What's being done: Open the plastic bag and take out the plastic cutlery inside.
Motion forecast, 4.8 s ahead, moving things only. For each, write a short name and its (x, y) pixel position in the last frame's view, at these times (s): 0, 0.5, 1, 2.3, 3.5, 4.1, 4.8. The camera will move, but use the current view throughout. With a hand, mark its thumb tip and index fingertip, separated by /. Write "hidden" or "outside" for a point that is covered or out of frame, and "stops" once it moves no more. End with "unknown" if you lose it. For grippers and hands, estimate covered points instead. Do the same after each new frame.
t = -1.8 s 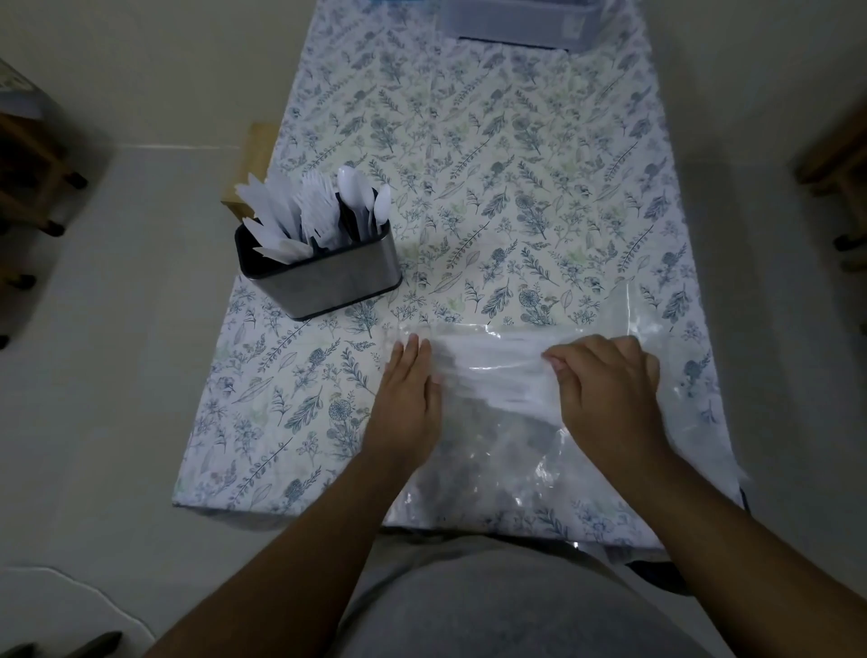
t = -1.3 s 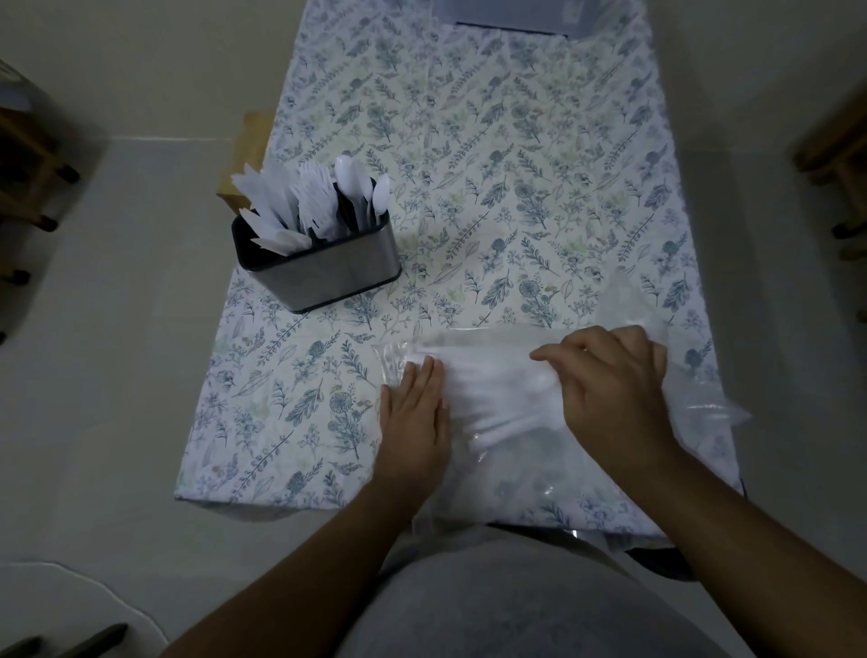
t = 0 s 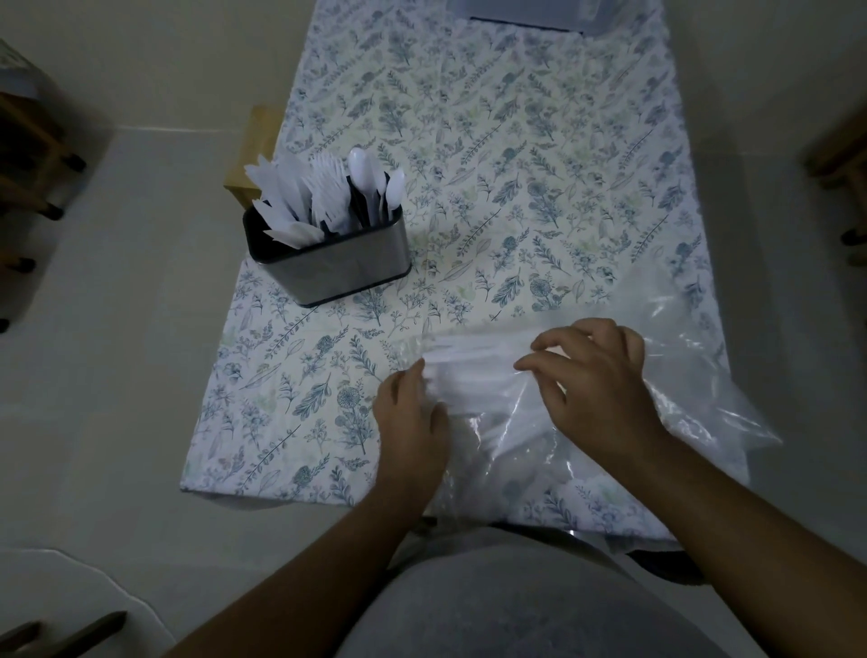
clear plastic bag: (576, 404) (584, 396) (588, 395) (587, 384) (619, 365) (626, 366) (633, 367)
bunch of mixed white plastic cutlery: (481, 377) (502, 369) (506, 370) (466, 400) (339, 366) (352, 355) (348, 360)
left hand: (432, 404)/(414, 365) (449, 389)/(464, 373) (502, 412)/(481, 354) (449, 418)/(445, 385) (340, 403)/(335, 403) (413, 377)/(376, 335) (433, 417)/(434, 420)
right hand: (543, 376)/(524, 367) (477, 418)/(500, 432) (513, 382)/(496, 386) (509, 374)/(519, 321) (520, 389)/(501, 333) (522, 387)/(510, 341) (521, 387)/(504, 349)

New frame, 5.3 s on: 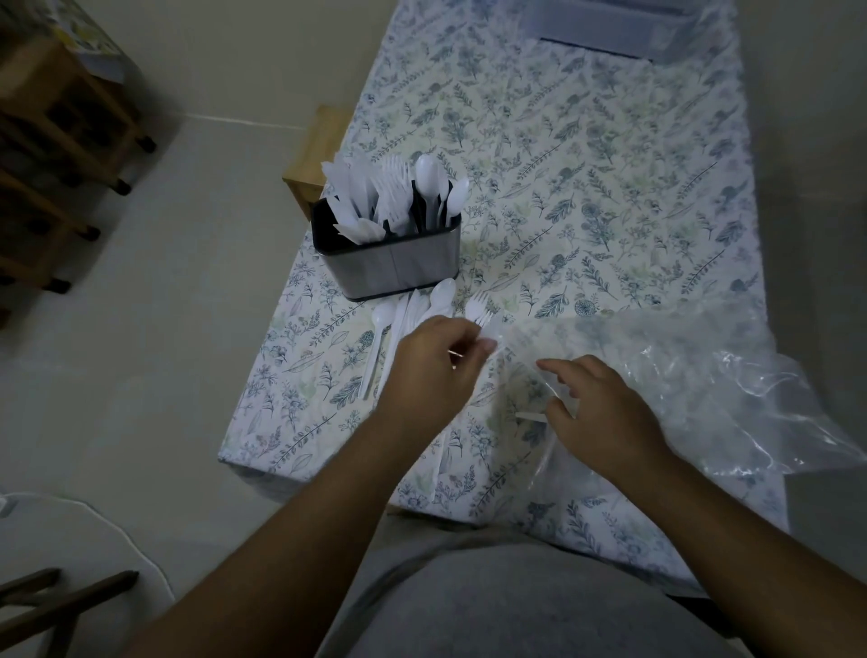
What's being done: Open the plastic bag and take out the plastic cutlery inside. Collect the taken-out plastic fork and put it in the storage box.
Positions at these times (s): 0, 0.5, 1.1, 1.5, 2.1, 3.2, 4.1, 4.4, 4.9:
clear plastic bag: (671, 393) (670, 395) (685, 370) (699, 350) (675, 358) stops
bunch of white plastic knives: hidden hidden hidden hidden (502, 394) (520, 389) (506, 390) (506, 397) (508, 388)
white plastic fork: (535, 417) (529, 415) (507, 313) stops
left hand: (489, 343)/(482, 358) (519, 422)/(513, 422) (400, 427)/(402, 437) (449, 410)/(447, 427) (500, 428)/(498, 445) (410, 375)/(411, 365) (409, 364)/(385, 351) (417, 375)/(398, 377) (404, 373)/(384, 378)
right hand: (553, 399)/(540, 362) (546, 396)/(540, 362) (536, 437)/(525, 377) (555, 445)/(546, 416) (514, 385)/(510, 394) (506, 378)/(497, 382) (487, 382)/(476, 385) (485, 382)/(474, 386) (487, 377)/(475, 379)

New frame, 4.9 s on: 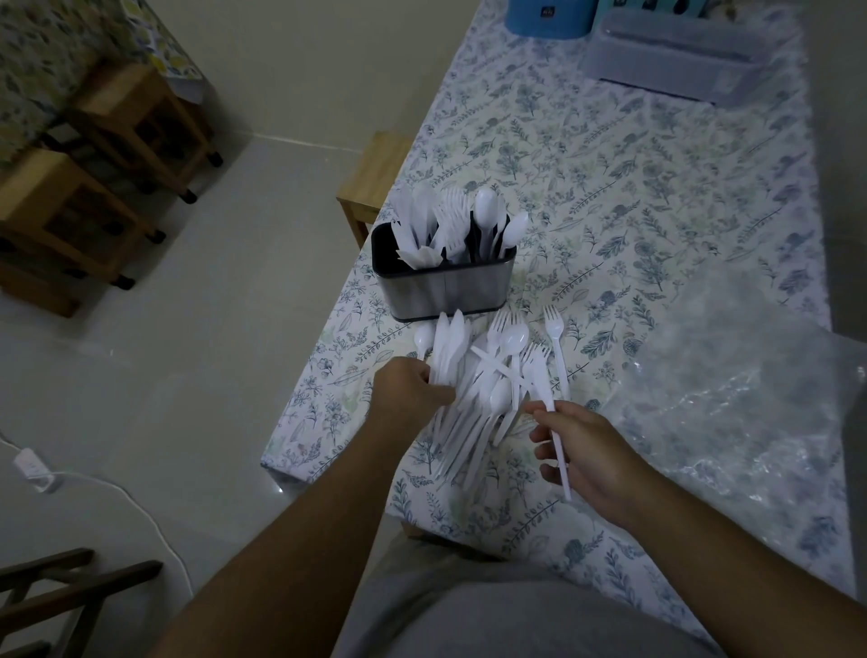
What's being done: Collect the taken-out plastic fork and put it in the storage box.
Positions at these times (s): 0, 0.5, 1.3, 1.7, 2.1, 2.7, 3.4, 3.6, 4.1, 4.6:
bunch of mixed white plastic cutlery: (488, 387) (488, 387) (488, 387) (488, 387) (488, 387) (488, 387) (488, 387) (488, 387) (528, 371) (534, 373)
bunch of white plastic knives: (553, 423) (570, 425) (566, 445) (566, 446) (546, 440) (548, 448) (585, 434) (575, 450) (606, 454) (609, 457)
left hand: (446, 397)/(428, 400) (531, 421)/(518, 412) (453, 426)/(439, 423) (440, 425)/(419, 436) (508, 432)/(507, 446) (456, 430)/(435, 427) (504, 437)/(488, 450) (548, 460)/(538, 463) (461, 414)/(464, 392) (537, 456)/(533, 402)
right hand: (532, 410)/(519, 410) (542, 394)/(527, 412) (525, 428)/(535, 431) (528, 428)/(531, 427) (510, 406)/(508, 408) (517, 423)/(507, 426) (550, 408)/(549, 411) (532, 421)/(525, 441) (568, 417)/(565, 441) (571, 432)/(572, 434)

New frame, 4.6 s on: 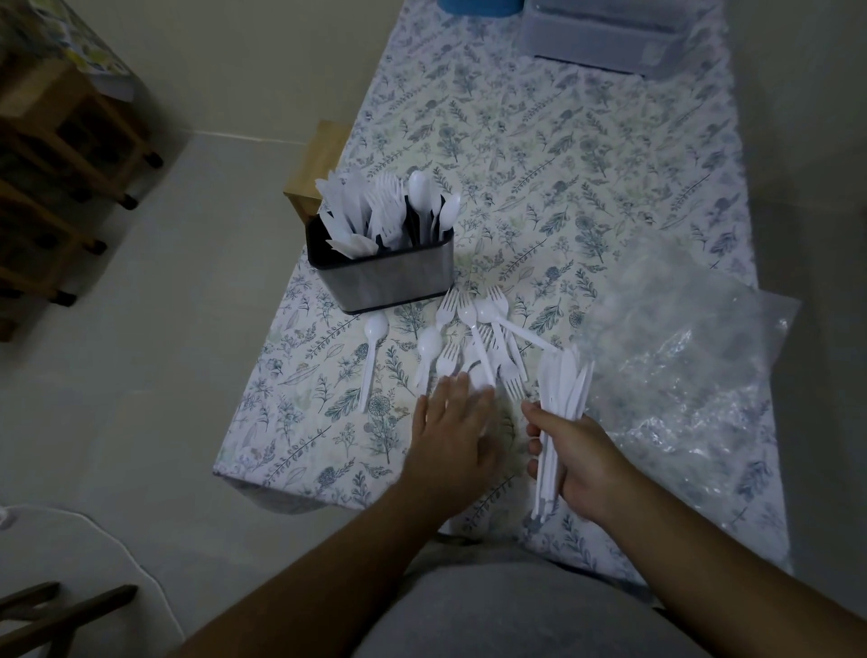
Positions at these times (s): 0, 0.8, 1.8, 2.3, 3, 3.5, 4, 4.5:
bunch of mixed white plastic cutlery: (467, 353) (477, 330) (446, 363) (445, 360) (416, 352) stops
bunch of white plastic knives: (557, 427) (580, 425) (559, 420) (548, 415) (501, 319) (477, 332) (298, 151) (270, 144)
left hand: (490, 434)/(484, 382) (514, 393)/(504, 355) (501, 461)/(496, 404) (450, 428)/(444, 381) (473, 325)/(487, 310) (484, 345)/(494, 324) (293, 194)/(289, 155) (263, 185)/(262, 150)
right hand: (519, 407)/(521, 410) (540, 398)/(545, 415) (527, 404)/(525, 405) (519, 404)/(515, 399) (474, 323)/(474, 309) (487, 319)/(450, 337) (296, 158)/(285, 177) (278, 164)/(276, 172)

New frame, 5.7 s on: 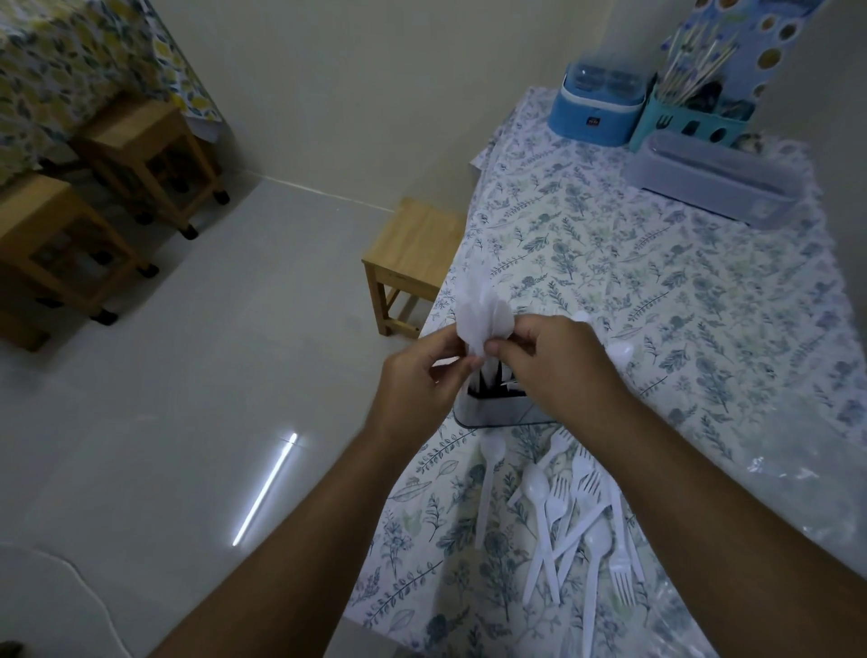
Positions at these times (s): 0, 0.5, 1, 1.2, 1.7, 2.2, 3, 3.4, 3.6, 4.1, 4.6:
bunch of white plastic knives: (484, 332) (487, 342) (483, 349) (485, 343) (485, 331) (492, 348) (500, 354) stops
bunch of white plastic forks: hidden hidden hidden hidden hidden hidden (565, 504) (548, 492) (547, 492) (639, 532) (663, 536)
white plastic fork: (619, 543) (619, 543) (619, 543) (619, 543) (619, 543) (619, 543) (621, 543) (646, 544) (652, 547) (658, 555) (665, 565)
left hand: (473, 361)/(476, 332) (477, 369)/(481, 351) (465, 367)/(457, 322) (469, 351)/(460, 314) (477, 336)/(481, 321) (473, 339)/(478, 311) (564, 515)/(550, 518) (554, 487)/(536, 473) (547, 474)/(530, 479) (622, 495)/(614, 509) (562, 452)/(552, 457)
right hand: (490, 340)/(495, 352) (479, 363)/(501, 357) (493, 329)/(491, 306) (493, 322)/(491, 293) (494, 311)/(495, 298) (510, 331)/(509, 324) (628, 518)/(626, 519) (654, 550)/(647, 548) (652, 546)/(647, 549) (632, 527)/(625, 518) (656, 521)/(638, 513)

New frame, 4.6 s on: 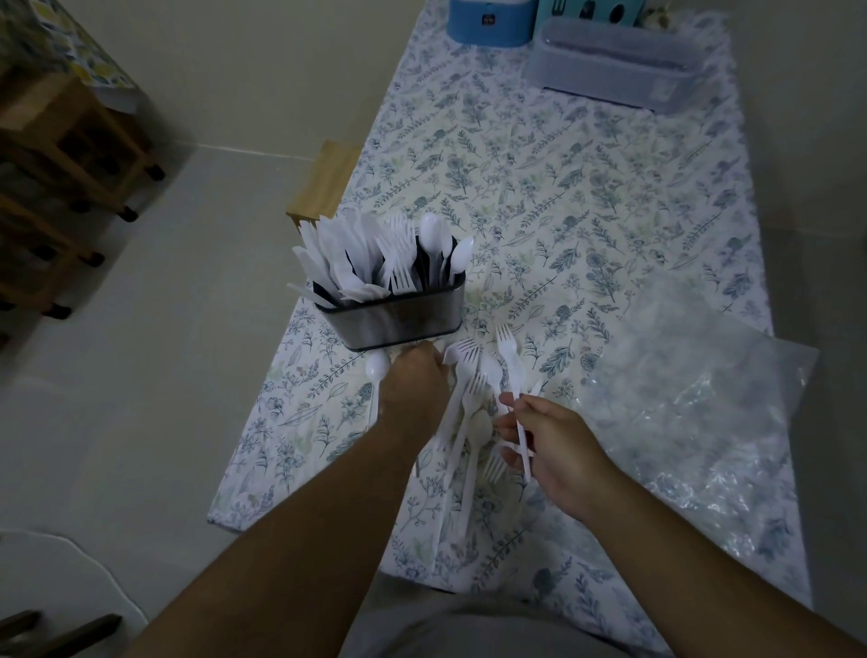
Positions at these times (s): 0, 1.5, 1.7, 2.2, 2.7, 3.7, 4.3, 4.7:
bunch of white plastic forks: (520, 418) (511, 411) (512, 433) (526, 445) (521, 433) (535, 462) (550, 468) (566, 437)
white plastic fork: (509, 441) (509, 441) (509, 441) (509, 441) (509, 441) (509, 441) (527, 428) (541, 508)
left hand: (444, 360)/(438, 366) (511, 378)/(513, 380) (511, 401)/(518, 401) (480, 372)/(469, 372) (515, 391)/(500, 384) (473, 434)/(471, 420) (517, 451)/(503, 449) (503, 460)/(500, 454)
right hand: (516, 406)/(497, 401) (513, 394)/(499, 387) (510, 417)/(495, 416) (518, 435)/(513, 433) (517, 422)/(506, 425) (525, 447)/(523, 443) (542, 463)/(539, 453) (553, 431)/(554, 414)

